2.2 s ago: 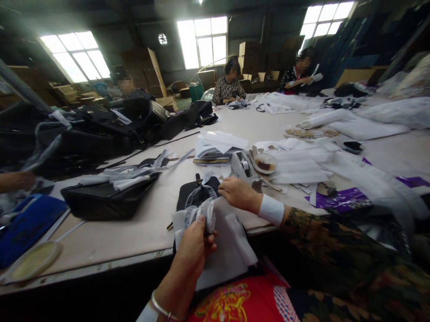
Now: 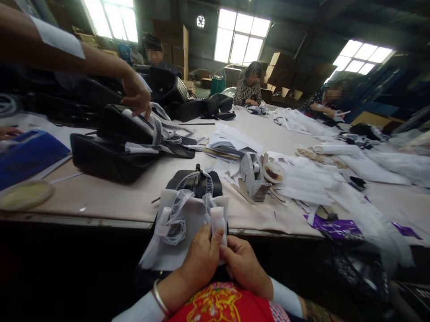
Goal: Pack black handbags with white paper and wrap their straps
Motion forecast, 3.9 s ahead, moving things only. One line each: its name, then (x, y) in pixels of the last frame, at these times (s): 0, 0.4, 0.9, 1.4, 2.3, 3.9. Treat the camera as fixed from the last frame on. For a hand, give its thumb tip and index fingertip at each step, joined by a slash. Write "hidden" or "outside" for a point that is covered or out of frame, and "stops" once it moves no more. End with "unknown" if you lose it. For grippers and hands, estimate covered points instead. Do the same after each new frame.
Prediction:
white foam wrap roll: (218, 229) (215, 228) (215, 221) (216, 223) (217, 234) (221, 231)
left hand: (219, 228)/(219, 236) (216, 226)/(218, 232) (216, 226)/(219, 224) (218, 227)/(218, 228) (215, 231)/(217, 230) (210, 226)/(215, 238)
right hand: (214, 246)/(217, 255) (224, 236)/(222, 237) (211, 218)/(209, 211) (210, 217)/(209, 215) (207, 222)/(207, 216) (221, 238)/(225, 251)

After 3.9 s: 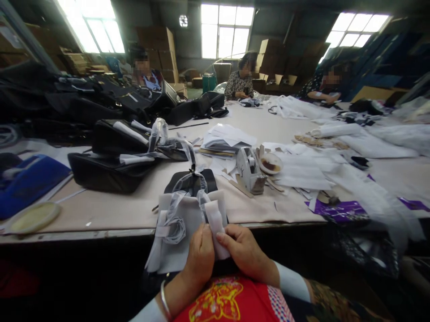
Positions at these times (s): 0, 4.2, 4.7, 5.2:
plastic-wrapped handbag strap: (203, 204) hidden hidden (213, 212)
white foam wrap roll: (216, 229) hidden hidden (209, 220)
narrow paper strip: hidden (273, 184) (273, 166) (251, 206)
right hand: (218, 235)/(224, 247) (278, 193)/(282, 192) (272, 187)/(275, 186) (262, 211)/(258, 207)

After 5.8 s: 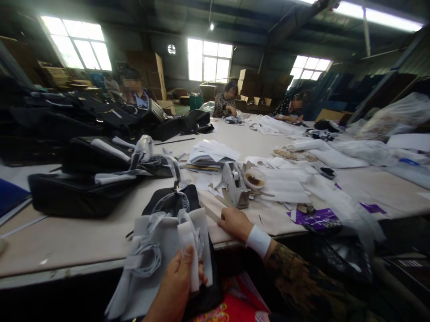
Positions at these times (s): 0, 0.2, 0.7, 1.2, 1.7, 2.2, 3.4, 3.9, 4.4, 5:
plastic-wrapped handbag strap: (193, 234) (189, 234) (187, 235) (186, 232) (187, 232) (190, 234) (172, 232) (180, 224) (184, 234) (184, 246)
white foam wrap roll: (189, 250) (186, 253) (185, 256) (186, 253) (186, 253) (185, 251) (183, 256) (189, 234) (198, 254) (200, 266)
narrow paper strip: (214, 213) (220, 222) (216, 218) (228, 233) (224, 245) (215, 255) (184, 242) (192, 240) (200, 239) (200, 253)
left hand: (194, 245)/(201, 259) (190, 248)/(198, 262) (186, 249)/(196, 262) (189, 247)/(198, 261) (189, 246)/(198, 260) (189, 246)/(199, 260) (188, 252)/(191, 249) (233, 246)/(213, 223) (197, 258)/(190, 256) (201, 272)/(197, 275)
right hand: (220, 224)/(222, 222) (222, 222)/(223, 223) (208, 212)/(210, 214) (214, 219)/(216, 216) (212, 232)/(210, 219) (213, 260)/(208, 266) (189, 259)/(180, 257) unknown

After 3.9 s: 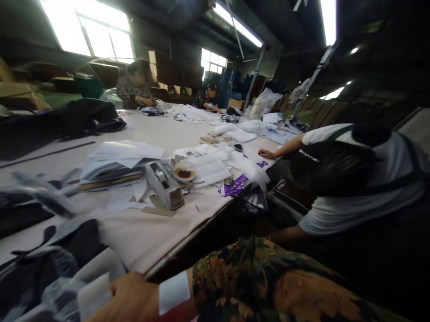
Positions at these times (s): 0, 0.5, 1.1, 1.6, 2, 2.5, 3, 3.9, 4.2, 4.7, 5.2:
plastic-wrapped handbag strap: (67, 300) (75, 314) outside outside outside outside outside outside outside outside outside
white foam wrap roll: (94, 300) (112, 321) outside outside outside outside outside outside outside outside outside
narrow paper strip: (89, 317) (109, 299) outside outside outside outside hidden hidden (121, 302) (124, 301) outside
left hand: (170, 264)/(142, 252) outside outside outside outside outside outside outside outside outside outside

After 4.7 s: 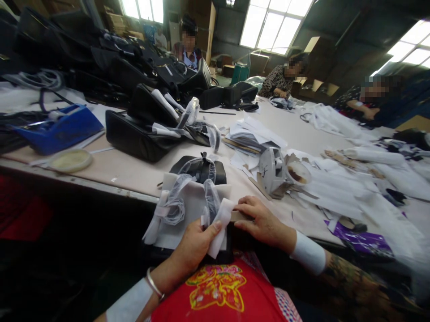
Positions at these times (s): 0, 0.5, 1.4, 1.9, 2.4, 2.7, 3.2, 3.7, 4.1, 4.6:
plastic-wrapped handbag strap: (212, 203) (210, 205) (209, 204) (207, 191) (207, 202) (209, 203) (205, 212) (206, 214) (203, 223) (204, 223)
white foam wrap roll: (220, 226) (220, 226) (220, 229) (219, 240) (216, 225) (218, 228) (214, 237) (216, 237) (215, 242) (216, 241)
narrow paper strip: (238, 216) (229, 209) (215, 209) (225, 217) (234, 223) (218, 208) (204, 217) (200, 215) hidden hidden
left hand: (223, 222)/(223, 224) (223, 221)/(221, 222) (220, 222)/(220, 224) (218, 225)/(221, 232) (220, 221)/(219, 239) (220, 223)/(218, 234) (219, 232)/(219, 237) (218, 225)/(219, 232) (219, 224)/(218, 231) (218, 222)/(216, 235)
right hand: (236, 223)/(232, 212) (224, 219)/(231, 220) (216, 218)/(211, 215) (200, 224)/(204, 226) (240, 218)/(228, 213) (222, 223)/(225, 227) (207, 226)/(212, 229) (200, 226)/(195, 218) (201, 224)/(205, 220) (205, 223)/(208, 223)

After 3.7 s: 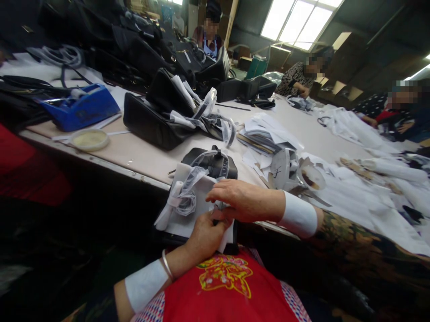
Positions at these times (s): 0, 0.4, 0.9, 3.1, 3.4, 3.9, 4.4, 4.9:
plastic-wrapped handbag strap: (218, 206) (215, 214) (216, 214) hidden (215, 215) (221, 203) (225, 199) (225, 199)
narrow paper strip: (216, 206) hidden hidden hidden hidden hidden (228, 219) (232, 220)
right hand: (215, 216)/(210, 209) (215, 214)/(218, 212) (219, 215)/(221, 215) (216, 215)/(221, 212) (216, 214)/(219, 213) (224, 224)/(228, 224) (231, 228)/(225, 222) (237, 222)/(236, 224)

